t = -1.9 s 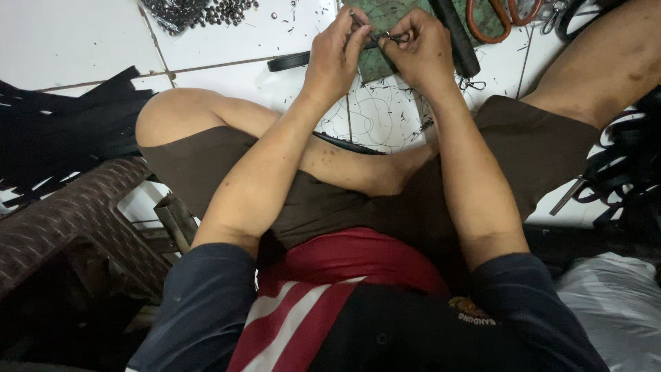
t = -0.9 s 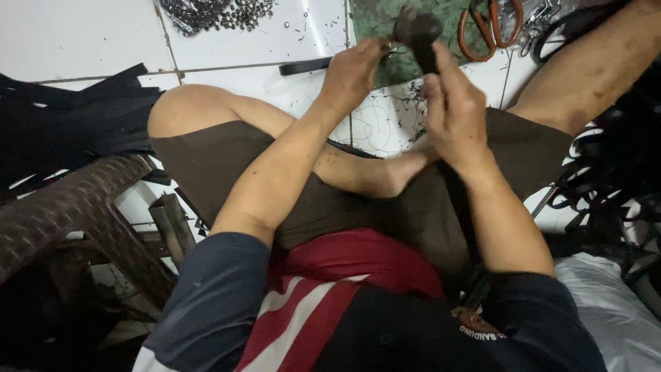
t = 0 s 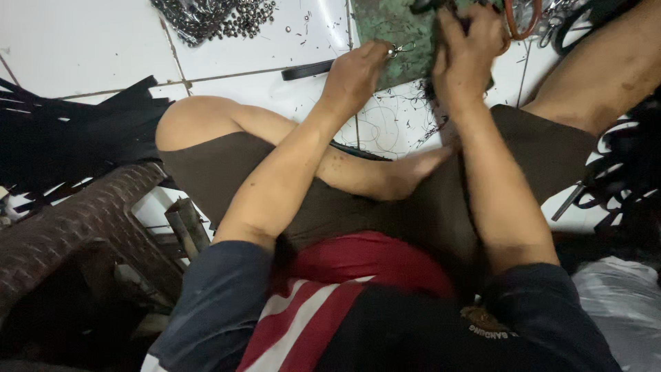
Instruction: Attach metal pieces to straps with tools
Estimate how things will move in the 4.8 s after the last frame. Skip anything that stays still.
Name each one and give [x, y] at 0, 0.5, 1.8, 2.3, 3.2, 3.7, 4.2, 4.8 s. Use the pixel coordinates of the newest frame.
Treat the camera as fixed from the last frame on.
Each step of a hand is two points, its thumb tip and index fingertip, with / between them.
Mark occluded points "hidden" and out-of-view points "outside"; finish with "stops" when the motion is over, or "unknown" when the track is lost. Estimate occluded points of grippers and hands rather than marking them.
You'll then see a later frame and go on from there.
black-handled hammer: [444, 14] [458, 40] stops
black strap: [316, 68] [355, 57] [414, 121] [386, 125] hidden hidden hidden hidden
black strap: hidden hidden hidden hidden hidden hidden [149, 89] [101, 145]
thin metal punch: hidden hidden hidden [376, 164] [157, 124] [84, 111] [138, 90] [172, 102]
left hand: [380, 61]/[389, 50] [332, 11]/[342, 7] [400, 146]/[383, 149] [373, 122]/[366, 126] unknown
right hand: [450, 54]/[444, 11] [395, 48]/[392, 47] [445, 95]/[429, 91] [401, 161]/[407, 157] [413, 98]/[410, 90] [414, 92]/[416, 76] [408, 95]/[411, 93] [408, 98]/[409, 91]

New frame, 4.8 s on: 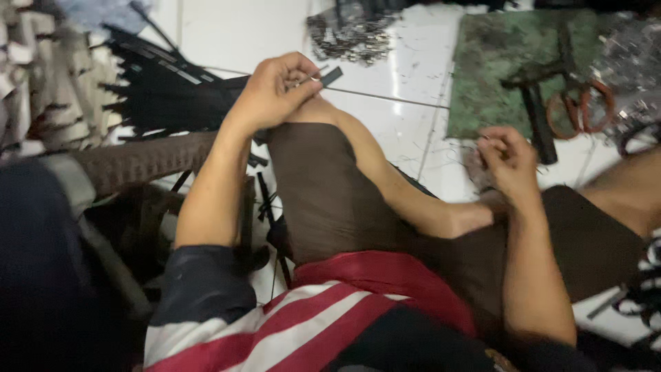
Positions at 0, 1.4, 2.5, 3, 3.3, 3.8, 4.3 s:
black strap: [248, 88] [324, 86] [381, 75] [383, 87] [385, 88] [371, 104] [372, 104]
thin metal punch: [310, 76] hidden [440, 98] [452, 105] [452, 101] [454, 103] [449, 112]
silver snap hook: hidden [485, 165] [489, 123] hidden hidden hidden hidden
left hand: [317, 84]/[314, 81] outside [452, 111]/[455, 107] [462, 115]/[462, 116] [465, 118]/[457, 112] [461, 112]/[459, 121] [459, 130]/[457, 127]
right hand: [481, 142]/[484, 137] [462, 157]/[454, 163] [489, 122]/[493, 112] [473, 121]/[468, 111] [477, 121]/[464, 110] [460, 126]/[461, 125] [463, 126]/[463, 124]

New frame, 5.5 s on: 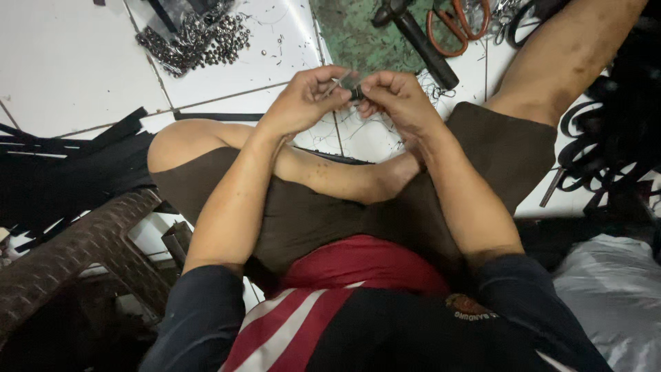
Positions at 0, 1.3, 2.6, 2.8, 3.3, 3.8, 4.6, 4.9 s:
orange-handled scissors: [454, 14] [372, 135] [369, 138] [378, 136] [371, 148] [391, 140] [372, 138] [372, 137]
black strap: [248, 117] [332, 84] [334, 85] [335, 83] [333, 77] [336, 76] [333, 84] [334, 82]
thin metal punch: [339, 83] [323, 68] [326, 71] [324, 68] [320, 64] [318, 63] [322, 66] [323, 67]
left hand: [352, 95]/[358, 79] [332, 87]/[333, 78] [336, 89]/[336, 80] [335, 85]/[333, 76] [331, 77]/[331, 69] [331, 76]/[331, 70] [335, 85]/[335, 78] [334, 83]/[336, 77]
right hand: [363, 90]/[360, 89] [367, 161]/[374, 131] [362, 159]/[370, 126] [376, 154]/[378, 128] [377, 162]/[360, 151] [382, 162]/[377, 141] [362, 165]/[370, 131] [362, 164]/[371, 130]

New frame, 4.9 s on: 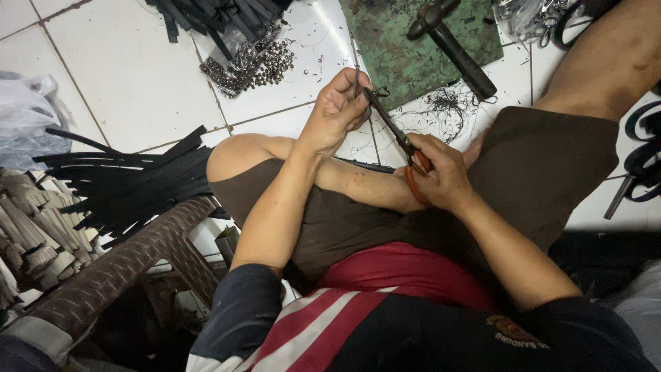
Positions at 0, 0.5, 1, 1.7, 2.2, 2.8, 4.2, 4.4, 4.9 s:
orange-handled scissors: [406, 145] [408, 144] [407, 140] [466, 6] [481, 33] stops
black strap: [368, 95] [366, 92] [367, 93] [378, 81] [310, 129] [300, 133] [311, 108] stops
thin metal punch: [357, 82] [356, 80] [356, 80] [355, 76] [369, 86] [368, 82] [373, 74] [361, 75] [370, 77]
left hand: [368, 96]/[370, 90] [368, 94]/[368, 87] [370, 95]/[369, 87] [370, 84]/[369, 78] [386, 95]/[379, 98] [376, 89]/[370, 94] [380, 85]/[375, 80] [368, 81]/[366, 78] [375, 81]/[373, 80]
right hand: [397, 172]/[406, 139] [407, 162]/[410, 135] [408, 159]/[413, 133] [471, 26]/[465, 2] [391, 99]/[390, 101] [392, 79]/[400, 90] [393, 72]/[404, 70] [388, 74]/[398, 73] [384, 76]/[397, 79]

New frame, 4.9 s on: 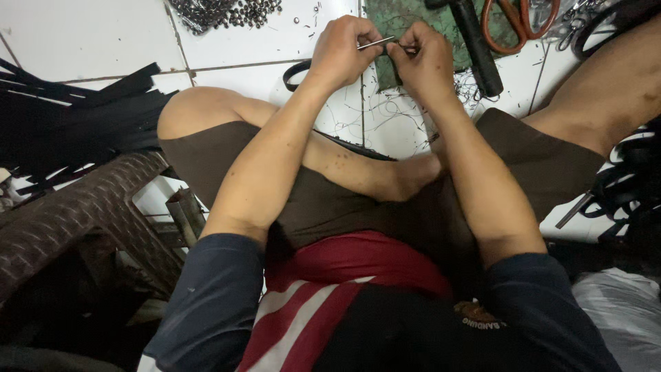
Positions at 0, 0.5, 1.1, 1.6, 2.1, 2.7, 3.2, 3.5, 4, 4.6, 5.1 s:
black strap: [299, 68] [301, 66] [302, 65] [304, 66] [304, 67] [304, 67] [350, 57] [304, 70] [310, 69] stops
thin metal punch: [376, 42] [378, 42] [383, 42] [383, 50] [386, 51] [388, 52] [362, 18] [373, 28] [373, 27] [372, 31] [372, 36]
left hand: [381, 49]/[379, 47] [381, 48]/[378, 46] [384, 48]/[381, 46] [376, 60]/[377, 47] [376, 58]/[376, 47] [376, 58]/[373, 50] [355, 26]/[365, 28] [381, 38]/[379, 41] [379, 34]/[381, 38] [384, 41]/[381, 41] [381, 41]/[380, 43]
right hand: [391, 44]/[406, 52] [396, 49]/[405, 51] [397, 49]/[406, 48] [404, 54]/[405, 50] [400, 54]/[406, 51] [402, 54]/[405, 50] [394, 51]/[406, 50] stops

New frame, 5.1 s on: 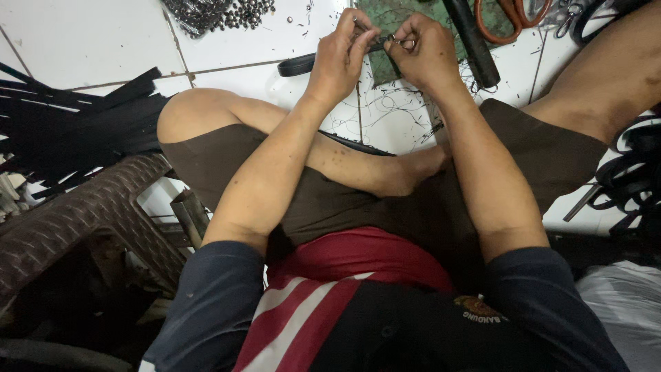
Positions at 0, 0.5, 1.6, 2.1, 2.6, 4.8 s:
black-handled hammer: [471, 37] [471, 37] [449, 12] [400, 56] [444, 11] [457, 23]
thin metal punch: [359, 26] [361, 30] [384, 36] hidden hidden hidden
left hand: [369, 31]/[369, 33] [371, 35]/[370, 36] [380, 47]/[384, 37] [370, 58]/[381, 41] [371, 58]/[387, 39] unknown
right hand: [388, 44]/[399, 42] [388, 45]/[399, 43] [440, 35]/[454, 11] [405, 86]/[406, 50] [438, 35]/outside [406, 36]/[408, 35]

